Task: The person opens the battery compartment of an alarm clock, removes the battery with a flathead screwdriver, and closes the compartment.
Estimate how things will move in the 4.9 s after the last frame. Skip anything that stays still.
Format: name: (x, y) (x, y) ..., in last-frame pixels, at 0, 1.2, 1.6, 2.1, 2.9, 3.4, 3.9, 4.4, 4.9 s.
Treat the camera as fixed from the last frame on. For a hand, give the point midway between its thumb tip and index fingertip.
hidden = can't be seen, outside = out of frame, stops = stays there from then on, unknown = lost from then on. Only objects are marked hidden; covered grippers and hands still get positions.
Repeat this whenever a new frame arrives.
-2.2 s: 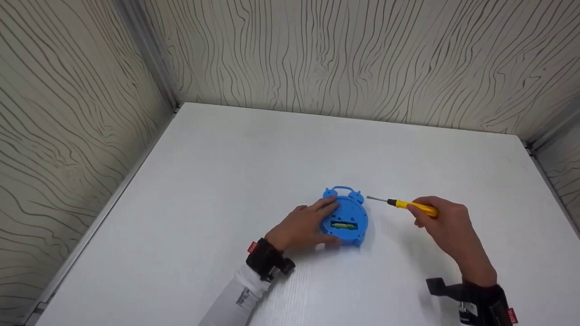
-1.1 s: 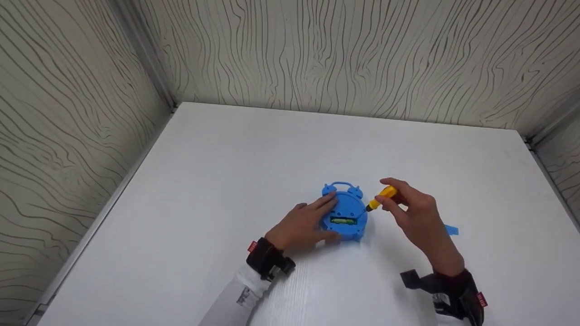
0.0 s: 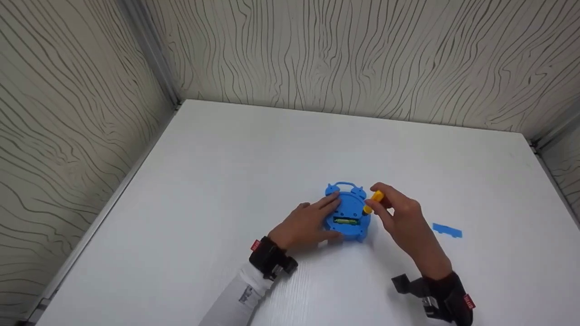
yellow-handled screwdriver: (370, 206) (381, 209) (393, 216) (394, 222) (396, 217) (403, 209) (405, 211) (402, 216) (402, 217)
right hand: (375, 205) (392, 210) (409, 221) (411, 232) (412, 231) (413, 229) (413, 231) stops

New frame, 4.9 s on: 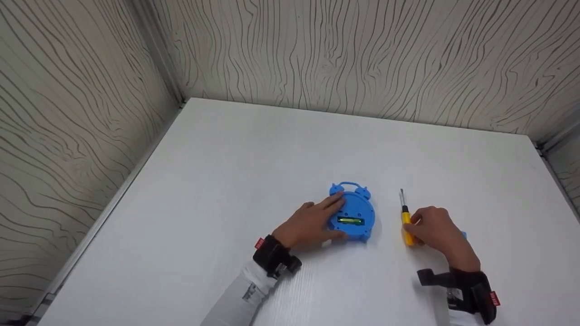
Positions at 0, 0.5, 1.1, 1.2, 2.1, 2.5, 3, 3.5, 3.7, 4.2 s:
left hand: (353, 225) (354, 225) (354, 225) (354, 225) (355, 229) (360, 236) stops
right hand: (414, 234) (412, 235) (411, 235) (411, 234) (415, 229) (415, 225) (415, 206) stops

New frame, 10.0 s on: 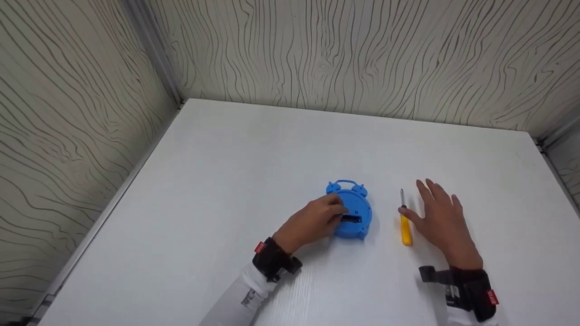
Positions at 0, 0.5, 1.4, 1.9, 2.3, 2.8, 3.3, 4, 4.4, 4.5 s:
green battery: hidden (335, 212) (309, 191) (291, 185) (286, 185) (283, 187) (281, 190) stops
left hand: (350, 225) (345, 220) (315, 200) (297, 193) (291, 191) (288, 192) (286, 194) (282, 196) stops

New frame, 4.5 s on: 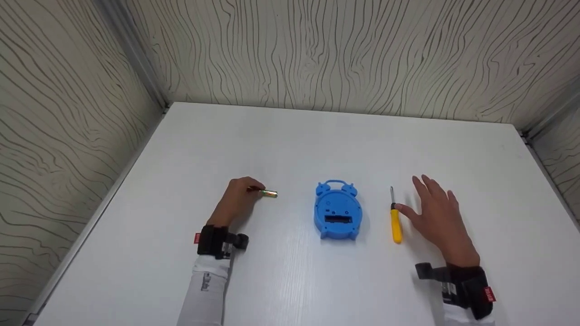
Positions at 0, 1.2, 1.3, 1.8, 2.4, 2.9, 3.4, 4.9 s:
left hand: (271, 200) (271, 201) (271, 200) (274, 197) (292, 196) (309, 199) (325, 209) (340, 226)
right hand: (412, 200) (412, 201) (412, 201) (412, 201) (414, 201) (413, 201) (416, 203) (443, 228)

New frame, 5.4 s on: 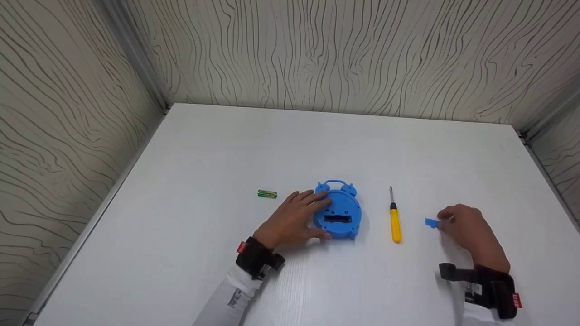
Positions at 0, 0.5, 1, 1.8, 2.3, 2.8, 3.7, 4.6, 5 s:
blue battery cover: (437, 224) (437, 224) (436, 223) (423, 214) (410, 207) (391, 207) (354, 212) (337, 212) (337, 213)
right hand: (445, 230) (445, 231) (445, 230) (433, 221) (420, 214) (403, 213) (366, 213) (346, 217) (344, 218)

